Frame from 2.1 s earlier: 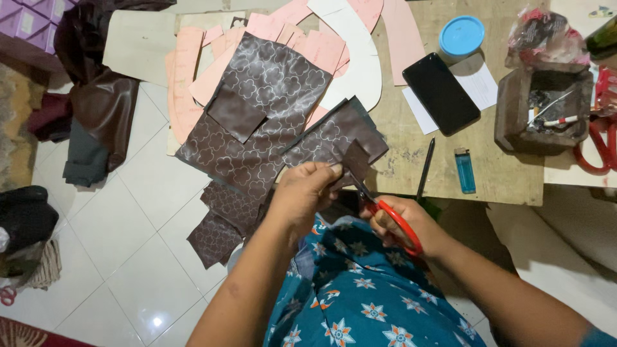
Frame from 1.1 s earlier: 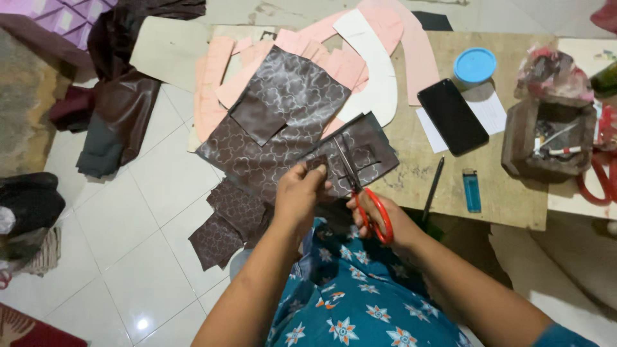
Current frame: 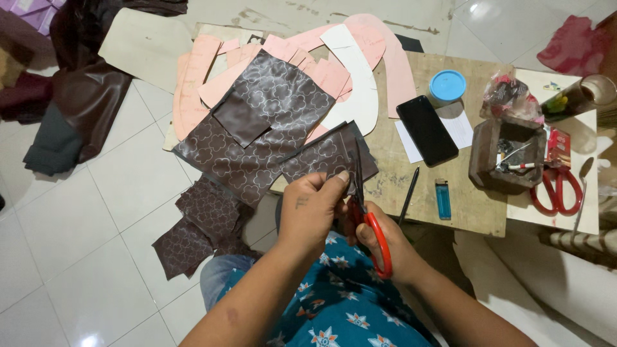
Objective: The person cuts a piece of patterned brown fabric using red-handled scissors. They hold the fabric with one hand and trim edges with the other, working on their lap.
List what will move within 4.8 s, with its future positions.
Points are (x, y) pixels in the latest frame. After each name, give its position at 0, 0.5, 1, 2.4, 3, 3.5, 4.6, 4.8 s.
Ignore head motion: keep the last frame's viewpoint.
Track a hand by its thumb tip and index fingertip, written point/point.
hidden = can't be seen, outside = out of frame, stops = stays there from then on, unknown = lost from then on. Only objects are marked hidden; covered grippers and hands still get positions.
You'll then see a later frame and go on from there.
red-handled scissors: (363, 209) (368, 205) (370, 206) (372, 212) (374, 216) (374, 218) (366, 217) (367, 217)
left hand: (343, 174)/(344, 198) (347, 173)/(352, 193) (351, 175)/(351, 190) (350, 183)/(351, 194) (350, 187)/(342, 197) (347, 186)/(340, 196) (339, 189)/(336, 193) (340, 188)/(336, 188)
right hand: (363, 225)/(343, 215) (367, 220)/(352, 213) (369, 218)/(359, 222) (376, 222)/(357, 228) (382, 224)/(358, 233) (382, 227)/(362, 237) (369, 224)/(354, 234) (371, 225)/(355, 236)

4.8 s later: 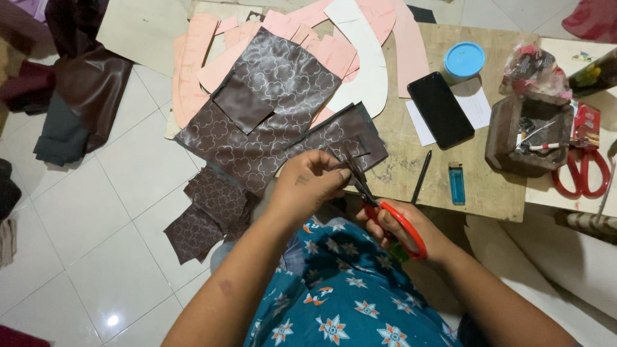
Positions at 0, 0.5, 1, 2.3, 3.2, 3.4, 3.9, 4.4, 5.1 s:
small brown fabric piece: (347, 169) (355, 171) (358, 177) (358, 176) (363, 178) (362, 178) (357, 176) (352, 169) (353, 166)
left hand: (346, 172)/(341, 172) (352, 173)/(348, 170) (356, 176)/(350, 172) (353, 169)/(357, 176) (358, 170)/(360, 183) (357, 170)/(358, 181) (354, 168)/(350, 179) (350, 160)/(350, 172) (356, 169)/(358, 181)
right hand: (380, 209)/(363, 221) (397, 206)/(363, 218) (394, 206)/(372, 220) (380, 211)/(370, 222) (387, 213)/(369, 219) (385, 213)/(374, 224) (385, 211)/(372, 217) (384, 211)/(371, 219) (380, 209)/(371, 218)

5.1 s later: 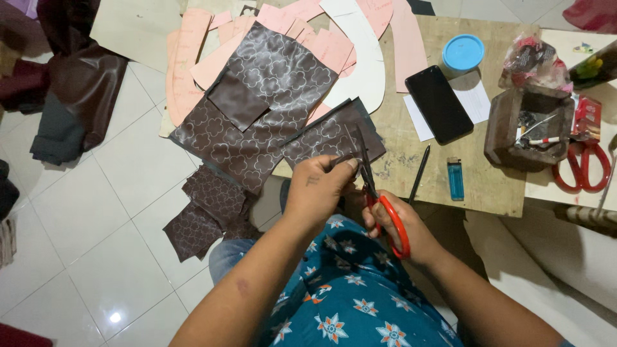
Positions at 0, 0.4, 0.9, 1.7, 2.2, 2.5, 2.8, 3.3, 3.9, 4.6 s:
small brown fabric piece: (349, 161) (349, 162) (350, 163) (350, 161) (347, 161) (348, 160) (348, 162) (346, 161) (344, 165) (357, 171)
left hand: (352, 164)/(354, 176) (353, 165)/(351, 177) (354, 168)/(349, 180) (353, 165)/(355, 179) (351, 166)/(348, 177) (351, 168)/(345, 179) (350, 168)/(342, 179) (343, 163)/(338, 174) (345, 168)/(336, 180) (351, 168)/(348, 165)
right hand: (376, 204)/(368, 214) (381, 207)/(366, 214) (377, 210)/(365, 211) (375, 205)/(362, 209) (379, 204)/(363, 213) (380, 203)/(362, 213) (381, 206)/(366, 218) (379, 204)/(365, 216) (377, 206)/(362, 219) (396, 201)/(361, 216)

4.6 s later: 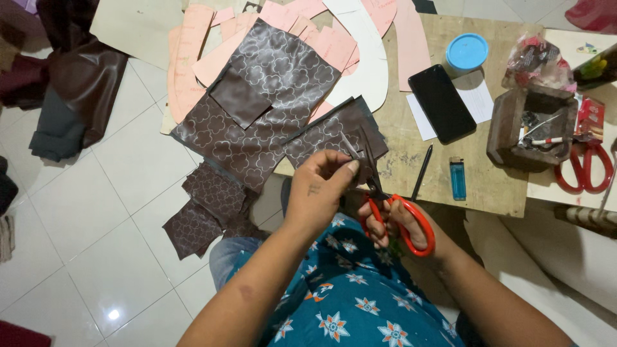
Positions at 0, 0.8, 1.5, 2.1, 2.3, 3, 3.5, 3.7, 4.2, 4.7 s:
small brown fabric piece: (361, 170) (363, 177) (362, 176) (361, 177) (363, 179) (359, 178) (351, 155) stops
left hand: (355, 167)/(352, 163) (358, 172)/(361, 175) (355, 171)/(360, 174) (354, 169)/(357, 175) (357, 172)/(358, 178) (352, 172)/(351, 179) (355, 160)/(359, 173) (357, 161)/(360, 176) (354, 159)/(358, 175) (352, 161)/(353, 177)
right hand: (400, 199)/(364, 214) (386, 208)/(370, 214) (385, 211)/(370, 217) (385, 211)/(372, 215) (382, 211)/(369, 213) (390, 217)/(378, 220) (381, 206)/(367, 209) (378, 202)/(365, 207) (374, 197)/(360, 200) (378, 199)/(363, 207)

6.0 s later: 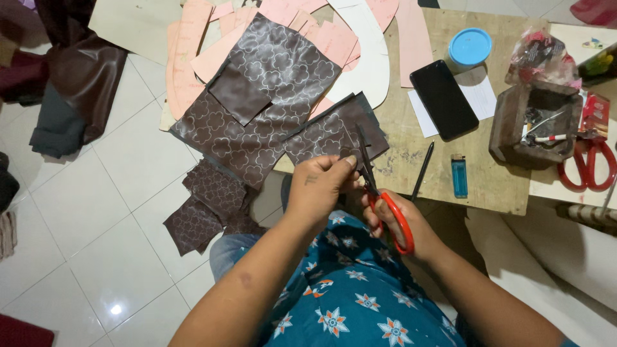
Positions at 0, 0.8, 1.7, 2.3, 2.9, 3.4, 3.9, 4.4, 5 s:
small brown fabric piece: (350, 158) (350, 160) (354, 165) (359, 167) (362, 170) (360, 170) (359, 167) stops
left hand: (351, 160)/(354, 173) (351, 162)/(348, 174) (350, 163)/(346, 163) (360, 171)/(357, 174) (363, 172)/(358, 181) (358, 167)/(361, 173) (356, 166)/(358, 174) (357, 166)/(360, 175) (352, 166)/(348, 177)
right hand: (379, 200)/(363, 207) (387, 208)/(373, 220) (384, 202)/(368, 215) (390, 204)/(368, 213) (384, 204)/(367, 211) (381, 208)/(362, 206) (383, 206)/(366, 212) stops

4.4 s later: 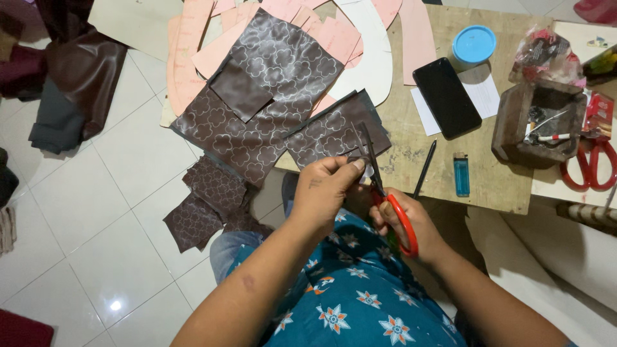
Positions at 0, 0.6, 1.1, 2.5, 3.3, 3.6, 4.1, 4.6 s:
small brown fabric piece: (362, 165) (358, 166) (356, 172) (351, 157) stops
left hand: (360, 164)/(362, 173) (355, 163)/(351, 174) (353, 164)/(349, 174) (354, 162)/(352, 174) (356, 163)/(353, 177) (354, 163)/(350, 177) (351, 164)/(346, 176) (355, 163)/(354, 177)

